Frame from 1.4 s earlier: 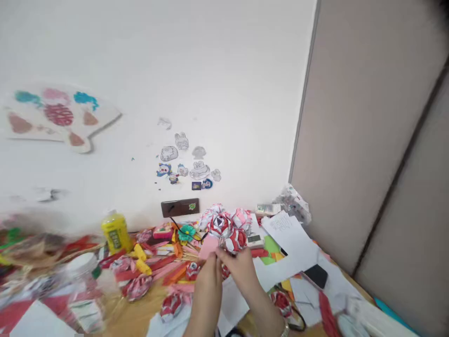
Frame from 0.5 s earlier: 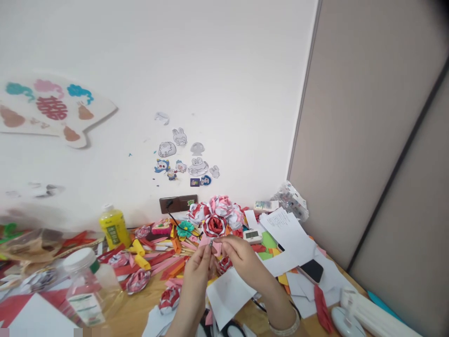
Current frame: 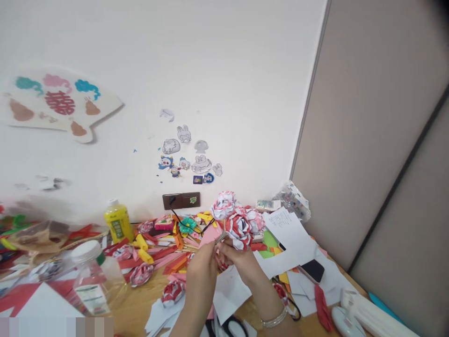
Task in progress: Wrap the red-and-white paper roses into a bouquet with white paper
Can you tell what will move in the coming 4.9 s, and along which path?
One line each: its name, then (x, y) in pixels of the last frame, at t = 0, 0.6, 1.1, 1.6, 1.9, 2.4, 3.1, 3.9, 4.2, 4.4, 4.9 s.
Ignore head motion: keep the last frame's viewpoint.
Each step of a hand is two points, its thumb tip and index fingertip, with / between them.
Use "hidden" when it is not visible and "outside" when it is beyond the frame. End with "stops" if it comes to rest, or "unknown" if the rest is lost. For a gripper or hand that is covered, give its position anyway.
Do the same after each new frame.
bunch of red-and-white paper roses: (235, 225) (238, 224) (236, 223) (236, 226) (238, 223) (240, 221) (238, 225) (232, 216) stops
left hand: (213, 249)/(220, 253) (215, 253)/(214, 236) (217, 247)/(221, 250) (222, 246)/(219, 261) (224, 246)/(224, 260) (220, 251)/(224, 246) (218, 246)/(221, 249) (212, 247)/(216, 247) (221, 245)/(223, 255) (223, 245)/(224, 254) (219, 245)/(223, 250)
right hand: (218, 244)/(224, 255) (219, 240)/(225, 245) (220, 240)/(225, 228) (223, 242)/(221, 243) (225, 243)/(222, 245) (224, 237)/(220, 235) (222, 238)/(221, 234) (218, 240)/(219, 247) (223, 241)/(222, 245) stops

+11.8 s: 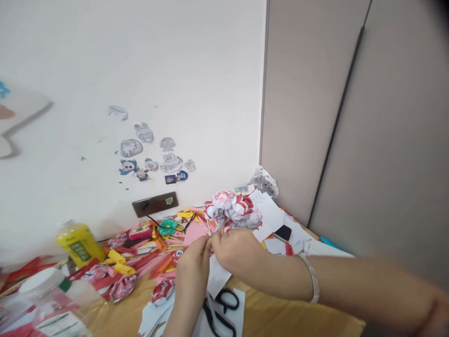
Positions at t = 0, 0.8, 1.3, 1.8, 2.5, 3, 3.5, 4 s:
bunch of red-and-white paper roses: (230, 212) (220, 215) (218, 205) (232, 209) (222, 201) (215, 202) (210, 199) (210, 199)
left hand: (210, 242)/(215, 246) (224, 239)/(225, 260) (219, 236)/(220, 252) (220, 239)/(223, 255) (216, 242)/(216, 261) (217, 237)/(215, 254) (215, 245)/(211, 261) (214, 245)/(214, 262)
right hand: (223, 244)/(219, 247) (224, 237)/(223, 240) (222, 231)/(225, 247) (217, 232)/(218, 238) (221, 233)/(212, 236) (211, 231)/(209, 242) (211, 235)/(209, 246) (217, 233)/(217, 256)

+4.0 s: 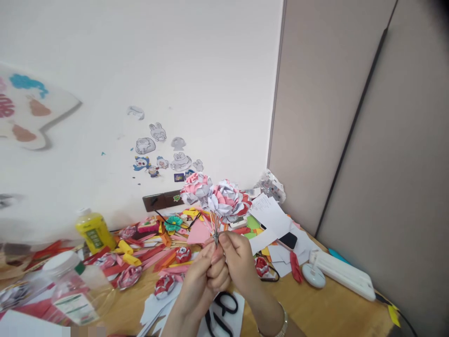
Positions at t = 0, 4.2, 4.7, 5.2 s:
bunch of red-and-white paper roses: (215, 199) (195, 235) (203, 234) (202, 235)
right hand: (220, 233)/(219, 256) (227, 261)/(229, 233) (235, 231)/(227, 205) (255, 218)/(244, 193)

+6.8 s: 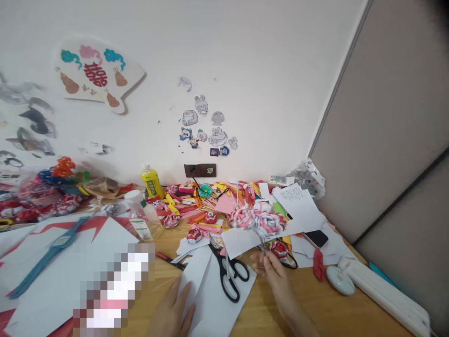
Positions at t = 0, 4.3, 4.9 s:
bunch of red-and-white paper roses: (258, 222) (202, 257) (204, 256)
white wrapping paper sheet: (212, 295) hidden (221, 283)
right hand: (263, 256)/(257, 261) (222, 298)/(217, 297) (224, 299)/(217, 303)

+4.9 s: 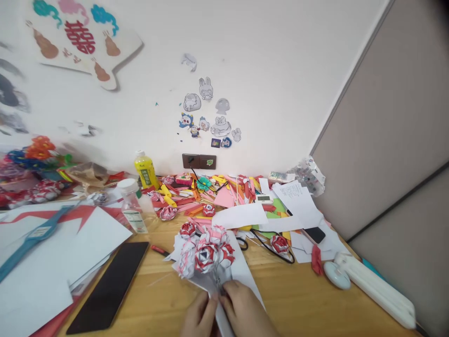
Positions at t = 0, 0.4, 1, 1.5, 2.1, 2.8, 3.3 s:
bunch of red-and-white paper roses: (204, 251) (206, 253) (207, 253) (208, 251) (207, 251) (207, 249) (214, 244)
white wrapping paper sheet: (223, 279) (224, 282) (224, 282) (226, 284) (239, 291) (229, 287) (233, 290)
right hand: (226, 295)/(219, 299) (223, 296)/(219, 308) (228, 297)/(222, 301) (235, 303)/(228, 305) (265, 269)/(256, 250) (248, 281)/(239, 263) (255, 285)/(249, 287)

